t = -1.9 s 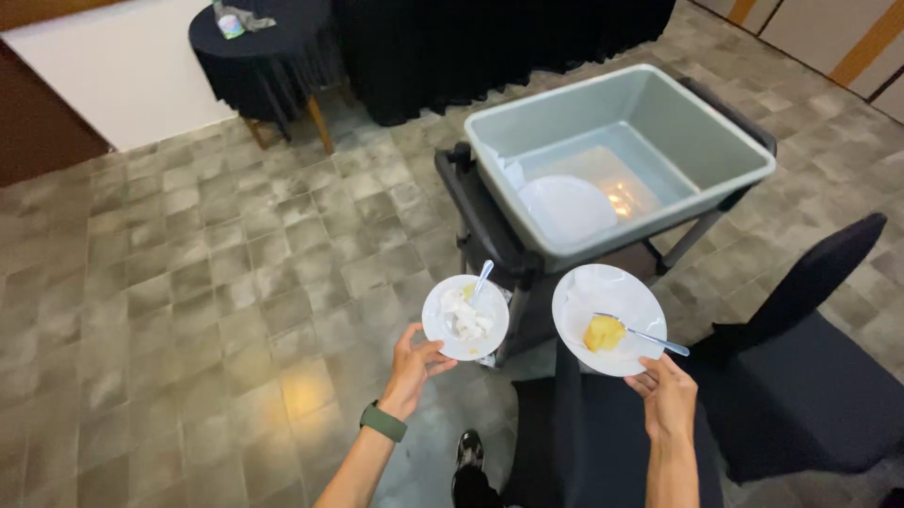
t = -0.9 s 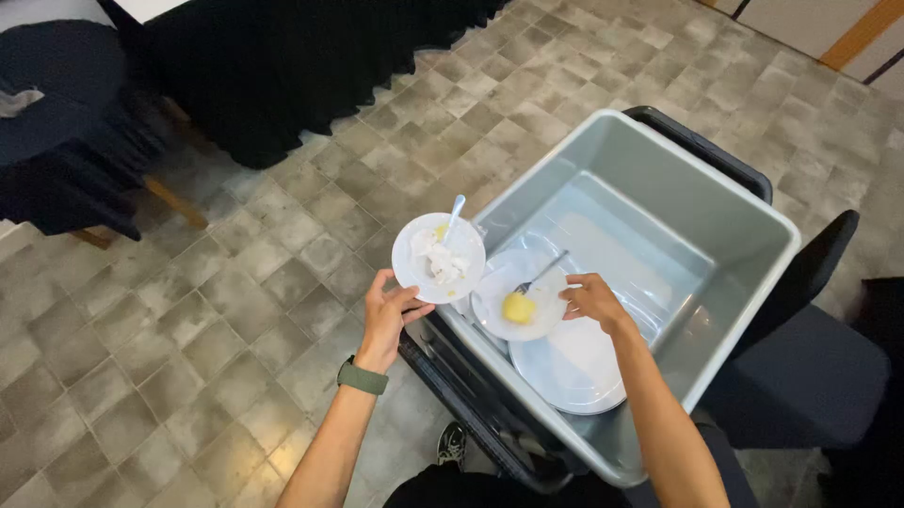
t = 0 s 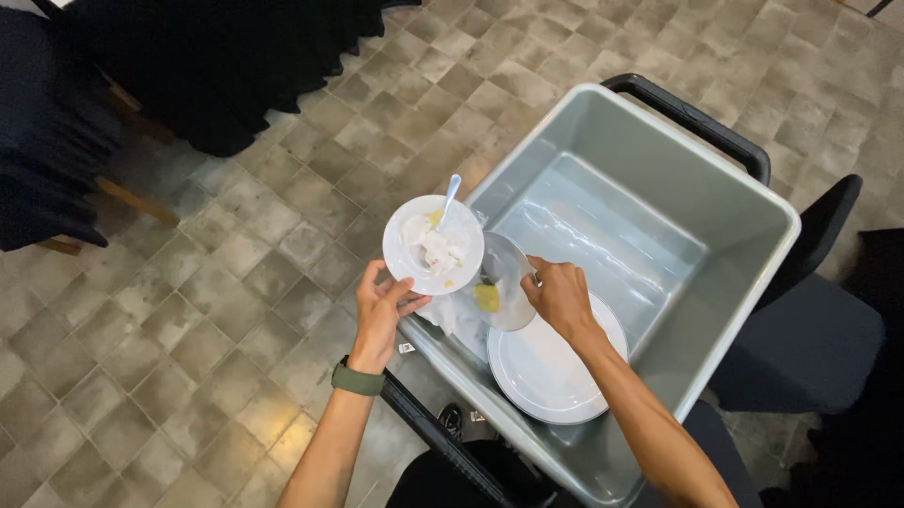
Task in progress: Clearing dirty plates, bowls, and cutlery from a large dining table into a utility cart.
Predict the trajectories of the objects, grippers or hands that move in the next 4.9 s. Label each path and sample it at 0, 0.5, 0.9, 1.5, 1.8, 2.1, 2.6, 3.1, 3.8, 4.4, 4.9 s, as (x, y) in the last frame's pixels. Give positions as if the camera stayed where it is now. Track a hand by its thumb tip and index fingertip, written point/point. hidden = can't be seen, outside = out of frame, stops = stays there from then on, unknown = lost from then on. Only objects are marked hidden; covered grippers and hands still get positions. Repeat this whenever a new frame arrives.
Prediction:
small white saucer: (434, 244) (435, 239) (418, 252) (421, 259) (418, 258) (427, 259) (425, 259) (429, 249) (455, 231) (515, 223) (472, 241)
white side plate: (501, 282) (534, 251) (563, 236) (579, 223) stops
small metal fork: (525, 264) (503, 222) (541, 206) (551, 191) (560, 182) (551, 168) (541, 166) stops
small metal spoon: (445, 207) (447, 202) (428, 216) (429, 223) (427, 221) (434, 222) (433, 222) (438, 214) (465, 196) (532, 191) (502, 228)
yellow food piece on a napkin: (487, 296) (516, 265) (540, 251) (549, 252) (549, 252) (549, 252) (552, 254) (549, 242) (439, 304) stops
crumpled white tissue scraps: (435, 247) (436, 242) (413, 259) (413, 272) (414, 274) (424, 276) (422, 278) (426, 262) (454, 238) (509, 232) (474, 259)
left hand: (408, 278)/(401, 263) (411, 276)/(403, 260) (397, 288)/(389, 273) (399, 293)/(392, 278) (398, 294)/(392, 278) (407, 291)/(400, 276) (404, 292)/(399, 277) (410, 283)/(403, 266) (433, 264)/(425, 246) (492, 247)/(485, 234) (443, 251)/(443, 232)
right hand: (529, 275)/(525, 257) (572, 254)/(572, 244) (591, 251)/(588, 244) (543, 230)/(549, 229) (552, 194)/(552, 195) (547, 189)/(548, 193) (549, 245)/(548, 214) (554, 262)/(549, 233) (449, 330)/(439, 286) (608, 222)/(621, 212) (514, 221)/(507, 212)

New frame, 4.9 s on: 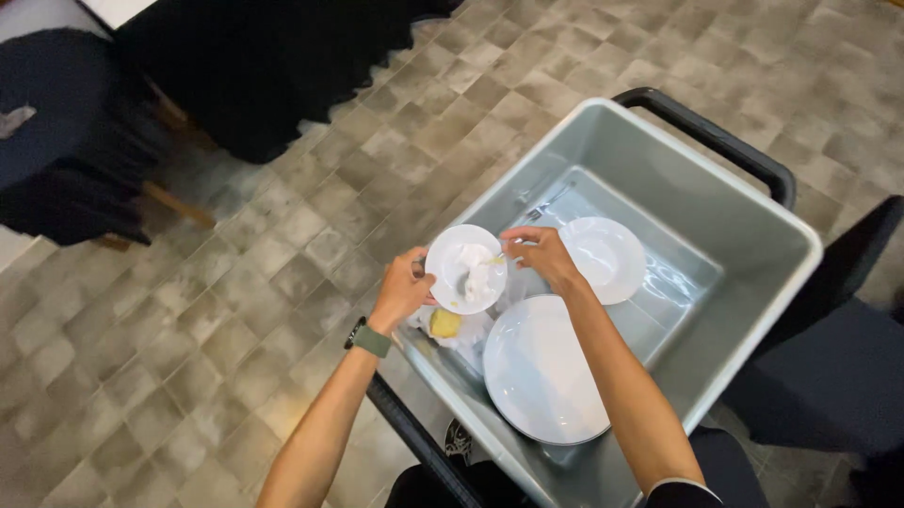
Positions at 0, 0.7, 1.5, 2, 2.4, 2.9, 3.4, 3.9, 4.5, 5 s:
small white saucer: (465, 268) (429, 280) (425, 279) (450, 276) (481, 270) (507, 255) (506, 260) (511, 266) (528, 249) (555, 224)
white side plate: (600, 260) (600, 260) (600, 260) (600, 260) (579, 268) (573, 260) (540, 266) (523, 270) (539, 253) (557, 229)
small metal spoon: (497, 255) (549, 227) (539, 205) (539, 205) (539, 205) hidden hidden hidden hidden hidden
crumpled white tissue scraps: (477, 279) (450, 362) stops
left hand: (434, 277)/(436, 258) (387, 297)/(392, 266) (379, 290)/(382, 268) (413, 289)/(414, 267) (453, 284)/(455, 266) (486, 267)/(489, 255) (489, 274)/(487, 262) (496, 281)/(492, 269) (515, 267)/(503, 246) (510, 296)/(513, 282)
right hand: (511, 248)/(504, 237) (576, 226)/(573, 220) (501, 319)/(502, 302) (492, 322)/(494, 317) (611, 277)/(621, 264) (600, 269)/(601, 257) (565, 269)/(564, 257) (558, 270)/(557, 262) (573, 266)/(575, 260) (585, 259)/(588, 248)

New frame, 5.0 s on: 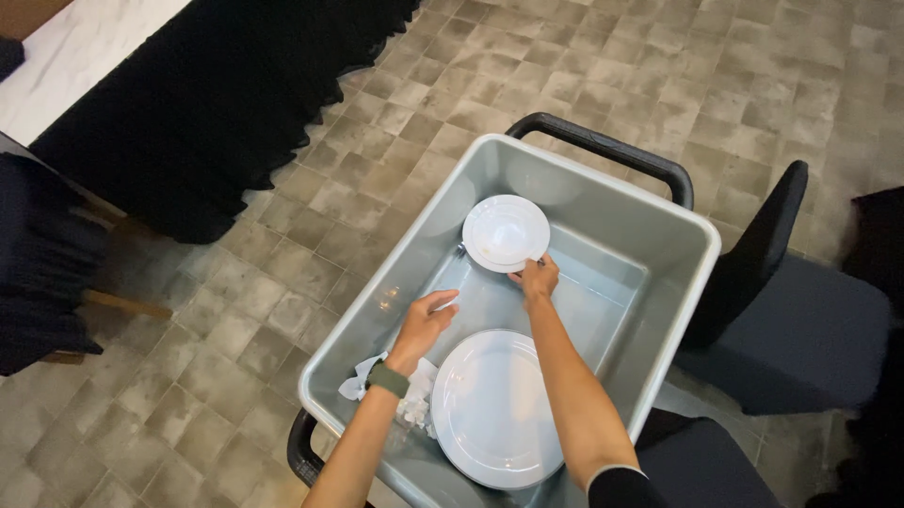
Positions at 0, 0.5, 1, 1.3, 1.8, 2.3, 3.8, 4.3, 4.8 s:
left hand: (453, 309)/(456, 295) (477, 354)/(486, 340) outside outside outside unknown
right hand: (528, 259)/(530, 248) (535, 252)/(557, 236) outside outside outside unknown

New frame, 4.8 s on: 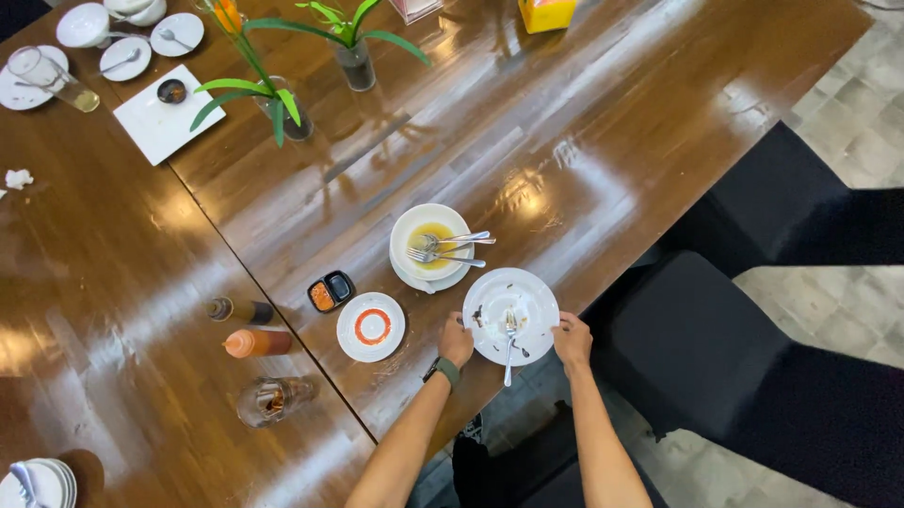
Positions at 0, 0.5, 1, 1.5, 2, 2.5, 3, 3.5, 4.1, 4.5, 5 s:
white dinner plate with sauce stains: (511, 316) (466, 331) (131, 478) outside outside (233, 415) (277, 350) (252, 350) (70, 472) outside outside
metal dinner fork: (510, 346) (465, 359) outside outside outside (221, 468) (277, 386) (251, 386) outside outside outside
white soup bowl with saucer and cutlery: (431, 246) (431, 246) (431, 246) (431, 246) (431, 246) (431, 246) (431, 246) (413, 253) (241, 273) outside outside
left hand: (469, 329)/(465, 317) (420, 345)/(415, 332) (129, 494)/(118, 479) outside outside (256, 448)/(259, 408) (286, 400)/(289, 368) (265, 404)/(269, 373) (140, 499)/(133, 467) outside outside
right hand: (553, 328)/(556, 314) (522, 335)/(522, 319) (258, 400)/(254, 377) outside (127, 481)/(125, 456) (419, 334)/(416, 320) (465, 285)/(472, 275) (450, 283)/(460, 266) (348, 278)/(350, 257) (165, 386)/(159, 365) outside

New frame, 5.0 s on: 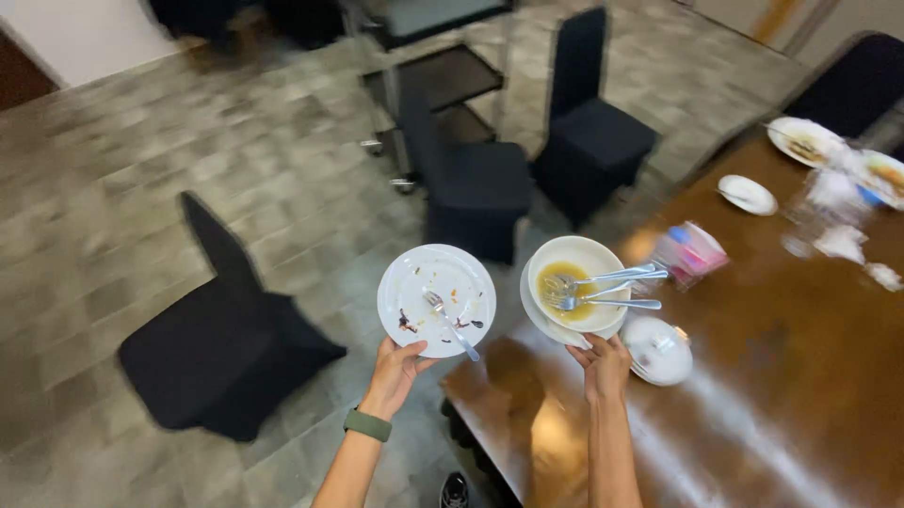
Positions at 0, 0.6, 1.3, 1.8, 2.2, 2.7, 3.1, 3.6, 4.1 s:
white dinner plate with sauce stains: (436, 301) (323, 274) (257, 153) (292, 74) (296, 12) outside outside outside outside
metal dinner fork: (451, 325) (350, 291) (284, 178) (311, 101) (313, 41) (311, 1) outside outside outside
white soup bowl with saucer and cutlery: (575, 288) (438, 222) (361, 150) (372, 70) (379, 12) outside outside (438, 10) (438, 36)
left hand: (423, 344)/(421, 323) (322, 312)/(316, 299) (249, 181)/(250, 173) (281, 95)/(284, 93) (285, 29)/(289, 28) outside outside outside outside
right hand: (592, 337)/(591, 320) (468, 255)/(464, 244) (385, 183)/(388, 176) (390, 101)/(391, 98) (392, 38)/(393, 36) (396, 7)/(402, 3) (421, 7)/(429, 5) (432, 30)/(440, 27) (433, 52)/(440, 51)

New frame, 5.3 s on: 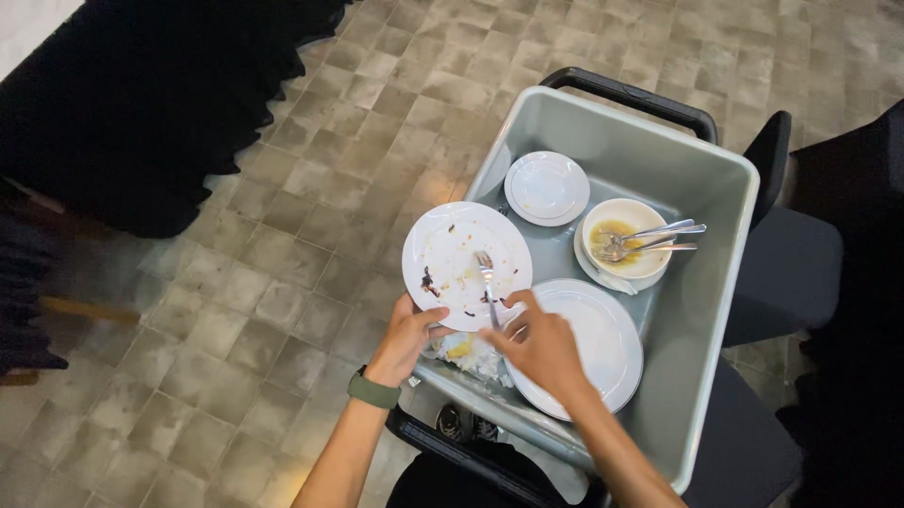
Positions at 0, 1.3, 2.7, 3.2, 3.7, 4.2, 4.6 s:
small white saucer: (547, 186) (547, 186) (531, 194) (523, 198) (539, 175) (644, 213) (599, 229)
white dinner plate with sauce stains: (466, 265) (405, 273) (392, 275) (393, 268) (452, 263) (531, 322) (530, 341)
metal dinner fork: (489, 288) (489, 209) (492, 194) stops
left hand: (444, 308)/(445, 285) (392, 324)/(389, 304) (378, 323)/(372, 303) (380, 314)/(374, 298) (422, 303)/(424, 283) (494, 312)/(509, 306) (491, 327)/(507, 319)
right hand: (492, 329)/(510, 304) (495, 235)/(491, 216) (544, 199)/(562, 183) (552, 194)/(552, 189) (574, 166)/(574, 160) (687, 199)/(688, 189) (634, 219)/(635, 211)

